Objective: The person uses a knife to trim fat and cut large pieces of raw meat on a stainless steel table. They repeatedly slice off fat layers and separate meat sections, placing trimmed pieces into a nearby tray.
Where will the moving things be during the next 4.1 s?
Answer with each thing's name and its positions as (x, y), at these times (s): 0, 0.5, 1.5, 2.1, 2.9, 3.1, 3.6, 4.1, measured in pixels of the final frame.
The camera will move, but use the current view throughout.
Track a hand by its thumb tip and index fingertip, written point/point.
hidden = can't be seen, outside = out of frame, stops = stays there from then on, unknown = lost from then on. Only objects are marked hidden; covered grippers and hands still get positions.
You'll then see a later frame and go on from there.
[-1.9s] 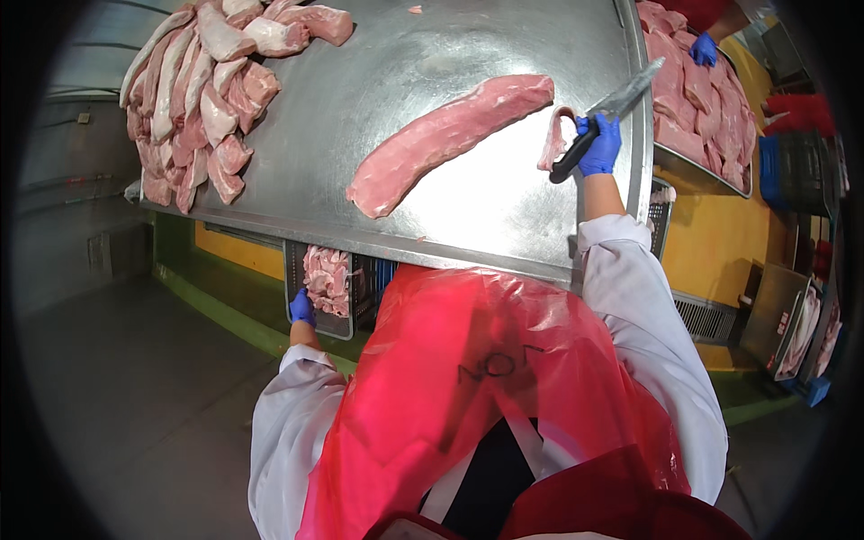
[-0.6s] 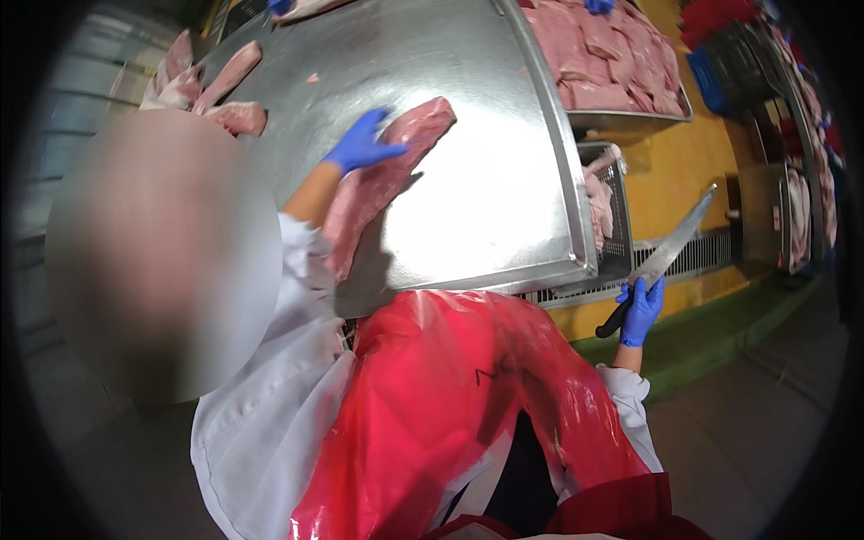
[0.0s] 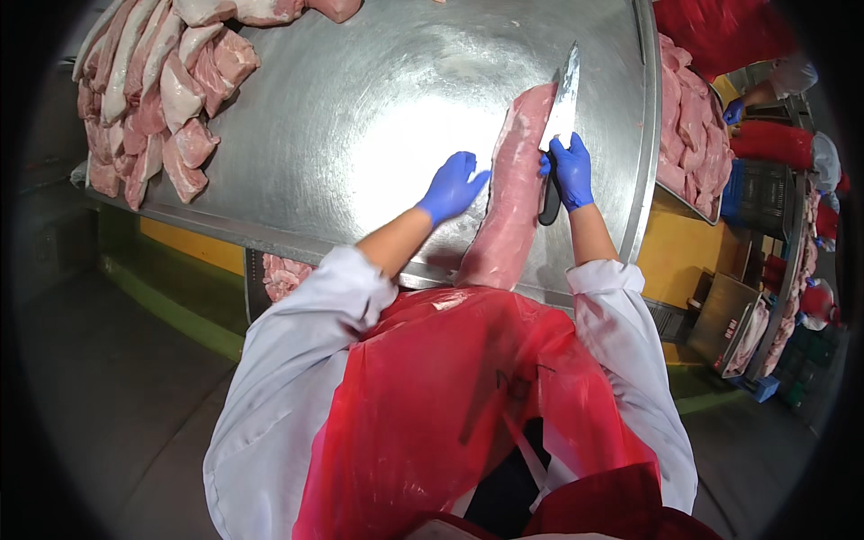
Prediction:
large black-handled knife: (559, 128) (573, 156) (610, 187) (565, 130) (578, 147) (583, 166) (556, 133) (550, 205)
left hand: (491, 176)/(473, 158) (532, 116)/(531, 119) (567, 103)/(561, 105) (562, 81)/(554, 80) (591, 81)/(585, 84) (597, 84)/(591, 88) (613, 84)/(609, 88) (628, 53)/(626, 62)
right hand: (551, 140)/(550, 136) (562, 163)/(561, 162) (598, 191)/(599, 188) (567, 143)/(585, 108) (579, 149)/(582, 114) (582, 169)/(583, 130) (572, 162)/(565, 125) (567, 221)/(553, 181)

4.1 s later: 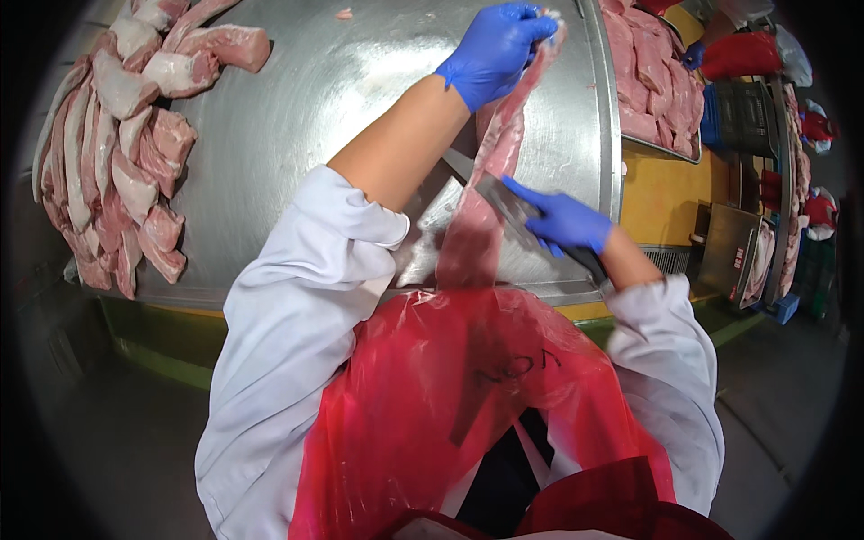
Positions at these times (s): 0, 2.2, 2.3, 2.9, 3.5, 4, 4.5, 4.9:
large black-handled knife: (510, 205) (488, 135) (490, 145) (548, 192) (355, 318) (390, 254) (454, 149) (433, 183)
long trimmed pork loin: (475, 216) (442, 191) (442, 191) (442, 191) (442, 191) (442, 191) (403, 180) (427, 173)
left hand: (556, 27)/(556, 36) (393, 174)/(383, 154) (374, 179)/(363, 159) (390, 171)/(378, 151) (320, 347)/(277, 323) (258, 352)/(239, 354) (379, 231)/(339, 191) (390, 221)/(370, 205)
right hand: (530, 219)/(509, 179) (502, 157)/(489, 116) (509, 169)/(495, 127) (560, 231)/(558, 172) (360, 320)/(316, 302) (390, 263)/(372, 231) (446, 176)/(450, 164) (456, 206)/(455, 196)

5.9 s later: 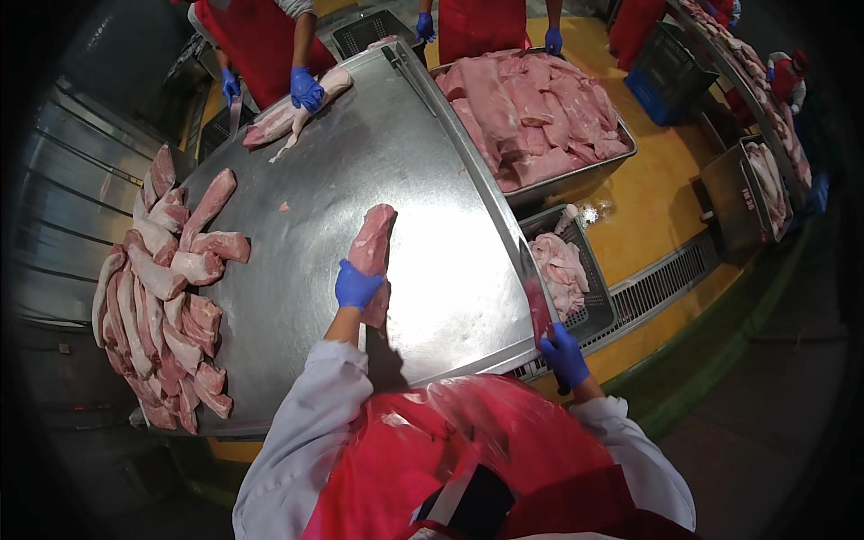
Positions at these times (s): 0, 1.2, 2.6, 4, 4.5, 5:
large black-handled knife: (540, 317) (428, 272) (495, 297) (407, 246) (398, 243) (373, 229)
fat-covered pork loin: (221, 246) (221, 246) (339, 296) (360, 282) (352, 257) (354, 257)
left hand: (388, 269)/(353, 252) (215, 266)/(199, 247) (351, 312)/(336, 280) (371, 295)/(348, 256) (359, 247)/(333, 223) (363, 246)/(336, 220)
right hand: (545, 336)/(546, 329) (432, 298)/(434, 292) (491, 313)/(493, 312) (407, 261)/(412, 234) (396, 254)/(405, 223) (374, 240)/(377, 207)

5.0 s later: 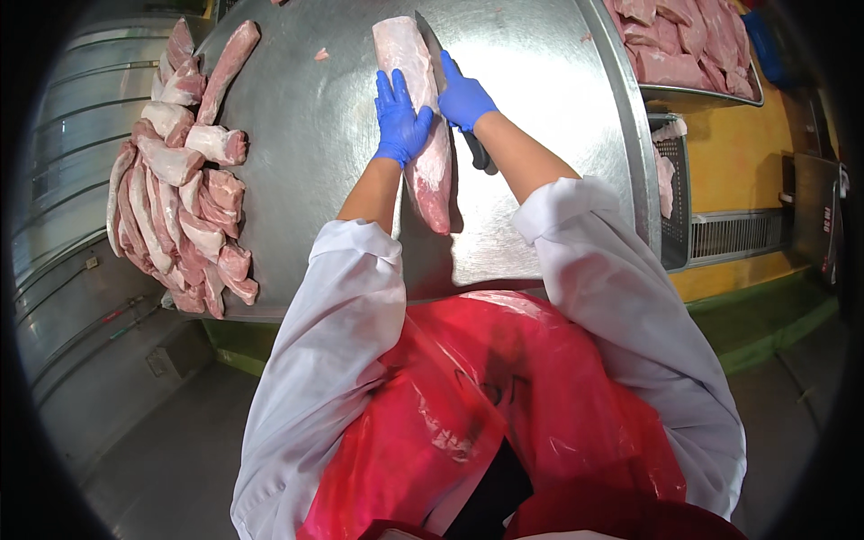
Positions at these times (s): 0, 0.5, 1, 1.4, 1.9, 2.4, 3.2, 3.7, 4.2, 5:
large black-handled knife: (447, 88) (466, 154) (590, 260) (626, 284) (548, 174) (488, 227) (464, 287) (443, 192) (519, 176) (638, 232)
fat-covered pork loin: (416, 121) (424, 118) (422, 105) (422, 144) (449, 171) (429, 188) (420, 200) (420, 200) (431, 185) (519, 190)
strip of meat trimming: hidden hidden hidden hidden hidden (397, 114) (240, 264) (328, 363) hidden hidden
left hand: (430, 108)/(393, 71) (431, 102)/(388, 69) (447, 102)/(412, 62) (406, 123)/(409, 101) (438, 119)/(428, 118) (408, 117)/(401, 117) (194, 282)/(195, 261) (314, 356)/(306, 351) (408, 251)/(398, 232) (569, 165)/(567, 137)
right hand: (447, 102)/(454, 59) (467, 154)/(466, 112) (596, 292)/(599, 244) (620, 308)/(646, 263) (547, 194)/(561, 142) (500, 228)/(460, 190) (493, 287)/(457, 264) (463, 215)/(448, 167) (522, 208)/(536, 154) (621, 257)/(654, 222)

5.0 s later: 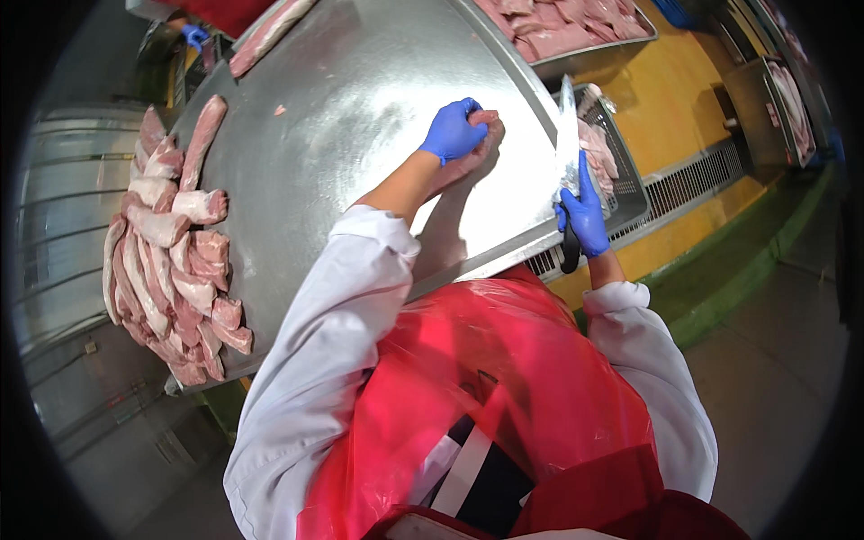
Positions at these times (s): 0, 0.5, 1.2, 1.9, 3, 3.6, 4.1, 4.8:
large black-handled knife: (568, 169) (599, 190) (529, 166) (498, 189) (484, 157) (496, 226) (462, 160) (472, 195)
fat-covered pork loin: (452, 165) (421, 180) (408, 176) (416, 183) (399, 197) (416, 185) (417, 188) (407, 190)
left hand: (484, 128)/(477, 111) (450, 176)/(452, 142) (465, 144)/(462, 144) (380, 187)/(367, 189) (454, 156)/(450, 153) (418, 143)/(413, 146) (422, 166)/(417, 165) (410, 144)/(398, 142)
right hand: (562, 194)/(580, 156) (593, 210)/(613, 175) (523, 175)/(536, 134) (509, 205)/(501, 164) (488, 176)/(493, 133) (506, 239)/(497, 199) (466, 172)/(461, 132) (472, 196)/(446, 162)

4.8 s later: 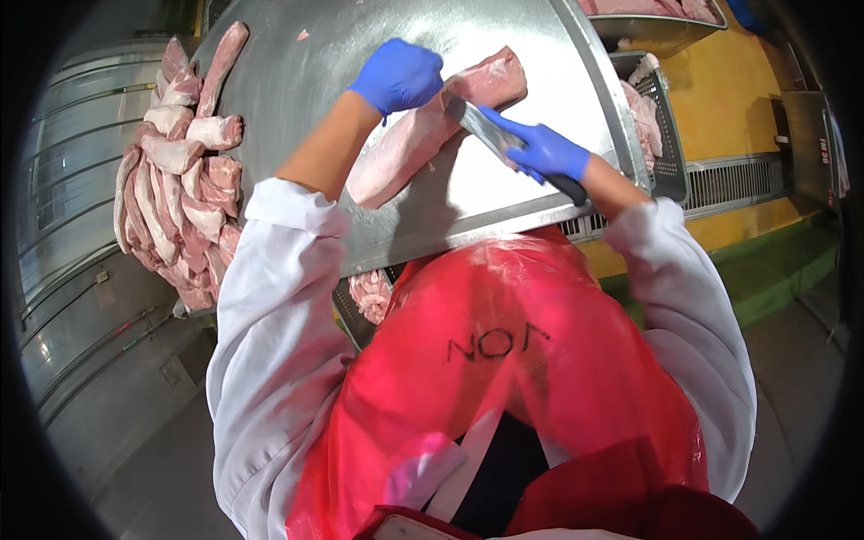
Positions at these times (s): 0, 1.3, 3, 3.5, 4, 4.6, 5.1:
large black-handled knife: (502, 143) (410, 172) (325, 143) (366, 93) (369, 194) (323, 163) (308, 159)
fat-covered pork loin: (432, 128) (387, 97) stops
long strip of fat and meat: (443, 94) (337, 134) (146, 204) (237, 176) (326, 171) (353, 185) (339, 184)
left hand: (438, 78)/(424, 75) (324, 71)/(319, 81) (43, 199)/(44, 207) (238, 213)/(236, 215) (357, 235)/(356, 237) (378, 249)/(378, 248) (349, 208)/(335, 201)
right hand: (502, 145)/(477, 102) (424, 190)/(407, 147) (348, 154)/(323, 131) (383, 118)/(377, 93) (402, 197)/(380, 184) (344, 167)/(331, 156) (327, 168)/(314, 156)

